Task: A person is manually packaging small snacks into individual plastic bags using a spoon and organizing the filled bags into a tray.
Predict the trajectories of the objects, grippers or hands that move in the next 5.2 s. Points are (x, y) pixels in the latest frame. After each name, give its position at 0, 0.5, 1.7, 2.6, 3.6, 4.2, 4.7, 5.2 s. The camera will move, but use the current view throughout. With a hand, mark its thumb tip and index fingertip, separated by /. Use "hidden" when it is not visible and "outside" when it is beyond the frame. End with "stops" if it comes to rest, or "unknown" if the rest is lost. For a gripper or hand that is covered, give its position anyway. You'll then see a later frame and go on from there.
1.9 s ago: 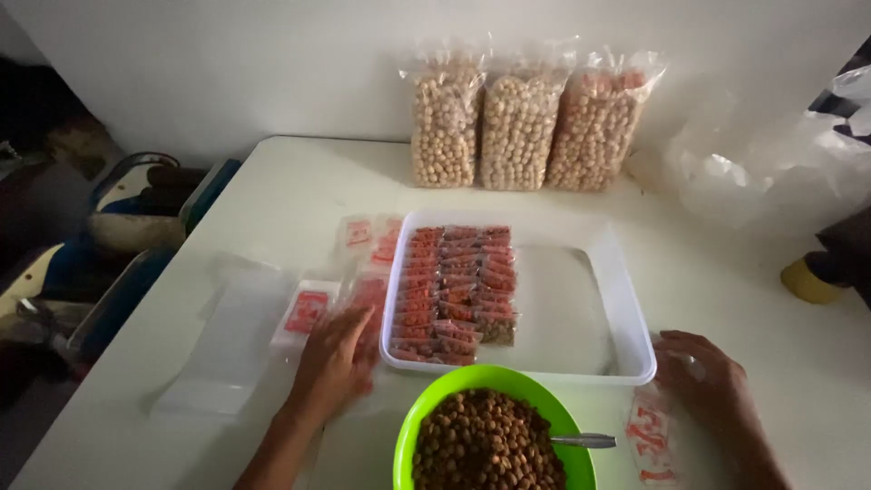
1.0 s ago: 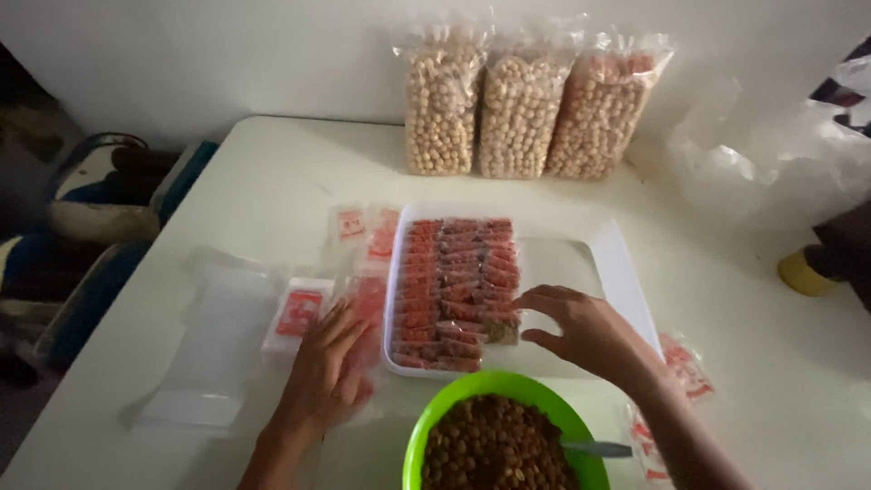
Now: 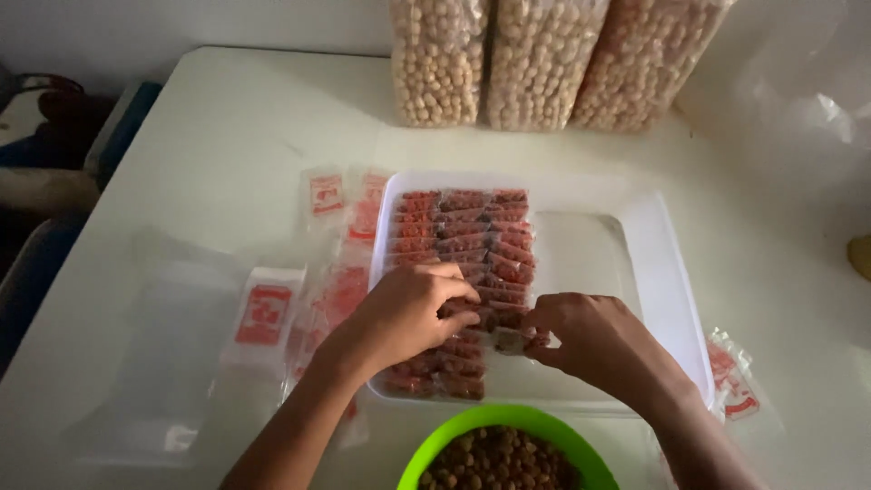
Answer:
left hand: (474, 320)/(478, 297) (471, 300)/(463, 305) (426, 269)/(454, 269) (441, 279)/(457, 283) (430, 275)/(447, 270) (434, 274)/(452, 273) (431, 276)/(447, 274) (316, 233)/(328, 222)
right hand: (531, 347)/(530, 342) (518, 341)/(532, 336) (505, 341)/(499, 280) (517, 342)/(502, 267) (511, 353)/(520, 233) (511, 352)/(517, 240) (508, 346)/(513, 220) (524, 350)/(518, 231)

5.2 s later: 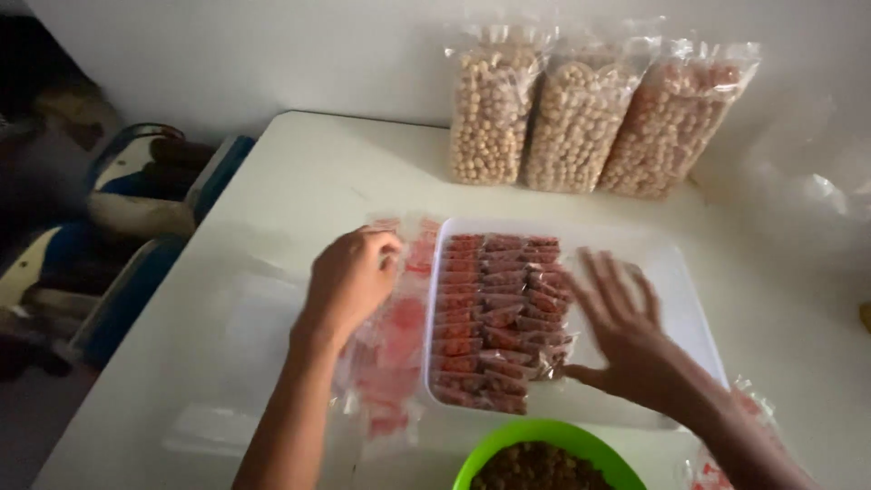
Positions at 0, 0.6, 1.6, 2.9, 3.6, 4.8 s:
small clear bag with red print: (388, 235) (384, 240) (592, 486) (501, 463) (505, 473) (518, 484)
left hand: (390, 260)/(399, 252) (379, 261)/(388, 269) outside/(623, 466) (502, 457)/(508, 456) (509, 462)/(515, 453) outside/(528, 461)
right hand: (560, 377)/(559, 268) (681, 463)/(683, 394) (601, 471)/(616, 442) outside outside (730, 481)/(752, 458)

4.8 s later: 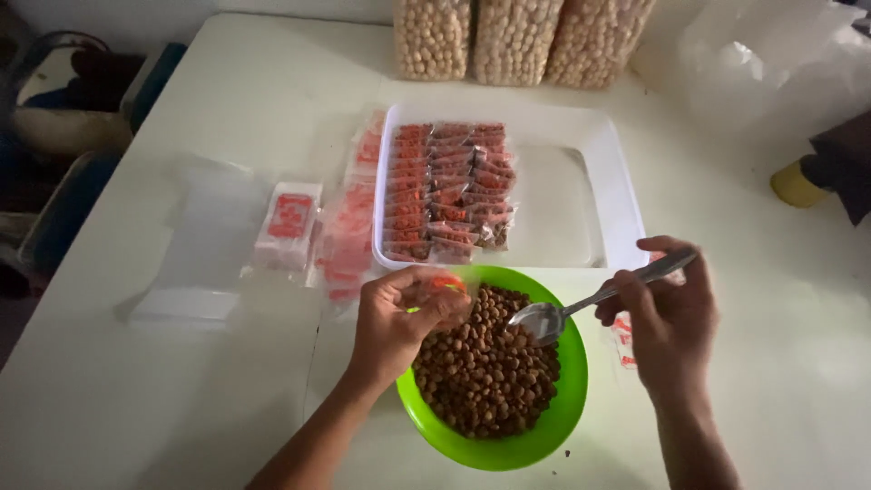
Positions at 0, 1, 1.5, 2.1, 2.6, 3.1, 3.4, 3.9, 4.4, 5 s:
metal spoon: (599, 295) (620, 257) (569, 271) (600, 244) (548, 261) (533, 271) (534, 270) (562, 302) (584, 325) (584, 315)
small clear bag with red print: (446, 289) (467, 311) (477, 330) (456, 333) (409, 320) (407, 310) (400, 307) (449, 303) (466, 327) (456, 279)
left hand: (463, 299)/(460, 281) (482, 326)/(473, 290) (475, 363)/(486, 290) (459, 302)/(479, 304) (388, 261)/(411, 270) (386, 262)/(399, 270) (402, 297)/(404, 282) (442, 282)/(432, 282) (457, 312)/(436, 323) (468, 322)/(461, 301)
right hand: (622, 274)/(638, 254) (643, 232)/(667, 211) (579, 259)/(620, 233) (633, 228)/(664, 221) (561, 242)/(554, 239) (540, 248)/(534, 245) (541, 244)/(535, 246) (578, 270)/(575, 263) (594, 285)/(595, 290) (603, 281)/(603, 286)

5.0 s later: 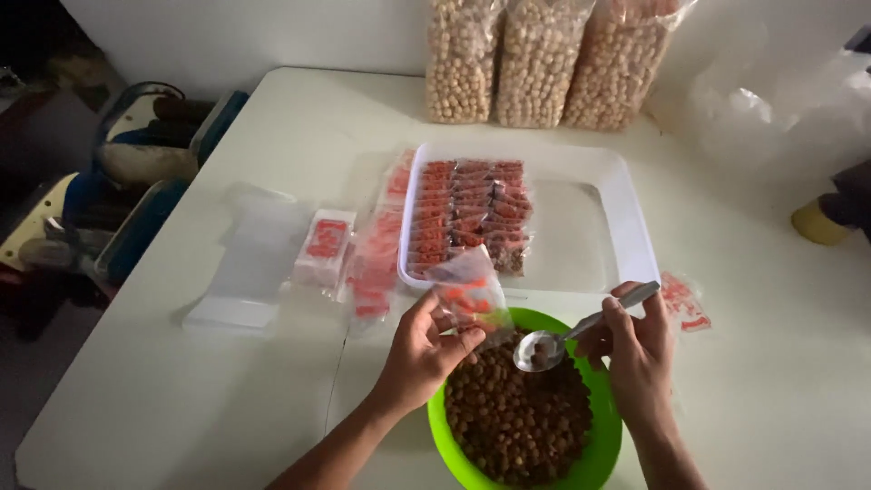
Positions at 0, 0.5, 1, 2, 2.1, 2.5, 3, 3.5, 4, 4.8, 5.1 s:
metal spoon: (585, 325) (616, 312) (639, 270) (677, 287) (681, 271) (561, 285) (546, 287) (557, 281) (608, 276) (625, 271) (629, 268)
small clear bag with red print: (471, 293) (485, 330) (493, 333) (490, 326) (479, 295) (469, 283) (469, 286) (471, 289) (490, 331) (511, 345) (515, 344)
left hand: (480, 333)/(475, 313) (497, 349)/(488, 315) (494, 354)/(493, 323) (489, 341)/(489, 329) (479, 328)/(476, 313) (471, 316)/(458, 305) (475, 321)/(460, 307) (488, 332)/(474, 314) (499, 352)/(497, 343) (509, 378)/(504, 344) (508, 374)/(503, 344)
right hand: (609, 300)/(609, 305) (649, 288)/(664, 266) (681, 241)/(709, 225) (732, 283)/(785, 300) (733, 257)/(777, 263) (561, 264)/(572, 246) (547, 275)/(557, 263) (567, 264)/(568, 249) (623, 250)/(636, 227) (654, 246)/(685, 228) (657, 247)/(685, 228)

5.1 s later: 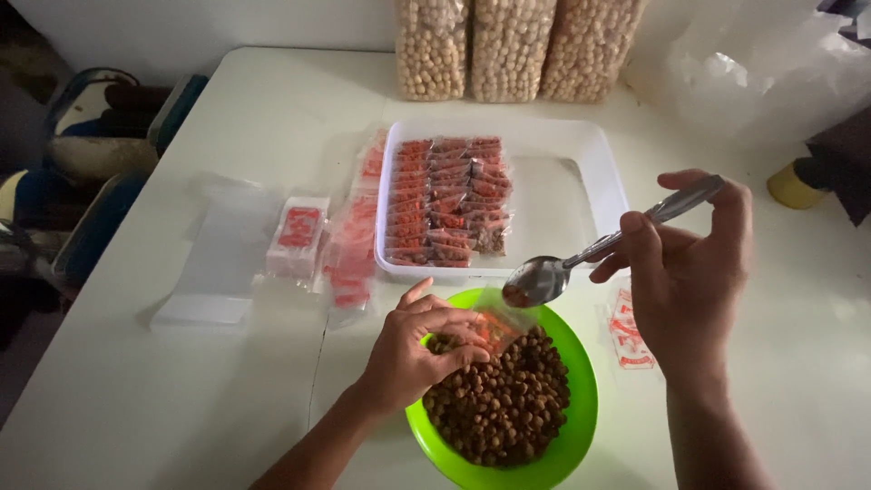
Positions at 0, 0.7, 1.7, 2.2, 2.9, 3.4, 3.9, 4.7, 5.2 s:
metal spoon: (607, 242) (584, 267) (541, 269) (534, 274) (605, 257) (586, 262) (597, 264) (539, 264) (536, 260)
small clear bag with red print: (495, 327) (489, 327) (452, 294) (443, 294) (470, 317) (477, 316) (470, 318) (430, 270) (453, 294)
left hand: (490, 357)/(483, 327) (487, 355)/(480, 340) (457, 314)/(452, 319) (445, 296)/(455, 316) (471, 327)/(466, 321) (473, 328)/(469, 323) (462, 317)/(472, 317) (455, 312)/(454, 293) (459, 313)/(464, 296)
right hand: (635, 219)/(663, 197) (588, 255)/(636, 238) (546, 256)/(560, 239) (537, 255)/(541, 236) (626, 228)/(652, 206) (607, 249)/(640, 224) (625, 257)/(686, 256) (541, 258)/(555, 250) (549, 248)/(548, 227)

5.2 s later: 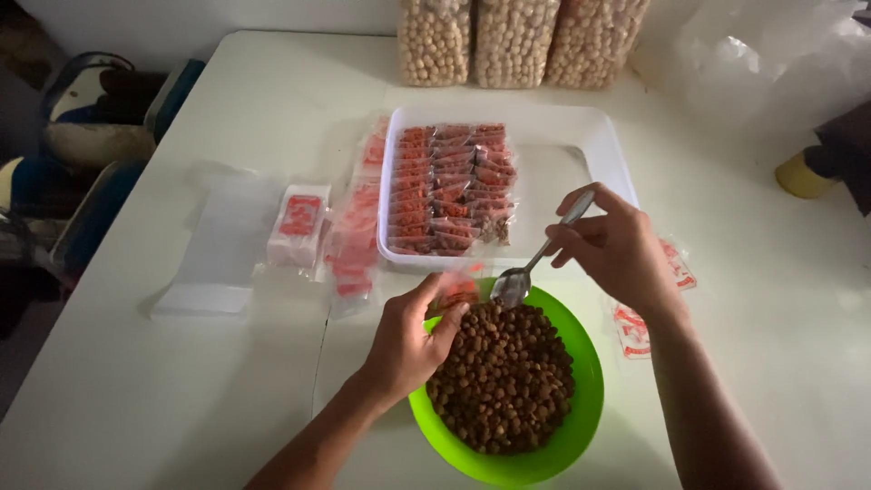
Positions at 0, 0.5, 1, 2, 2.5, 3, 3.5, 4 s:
metal spoon: (543, 249) (551, 247) (527, 254) (603, 231) (625, 219) (597, 237) (580, 223) (530, 253)
small clear bag with red print: (459, 283) (466, 268) (438, 249) (455, 276) (474, 289) (476, 289) (443, 260) (440, 258)
green bowl of brown snacks: (505, 380) (504, 374) (483, 345) (496, 350) stops
left hand: (465, 302)/(470, 285) (455, 291)/(467, 274) (422, 276)/(433, 257) (468, 306)/(456, 286) (476, 319)/(465, 291) (474, 320)/(465, 283) (461, 297)/(449, 278) (462, 289)/(452, 269)
right hand: (556, 236)/(556, 215) (565, 228)/(566, 212) (540, 230)/(539, 217) (623, 198)/(632, 164) (655, 187)/(682, 163) (622, 220)/(639, 213) (614, 203)/(614, 193) (534, 234)/(539, 220)

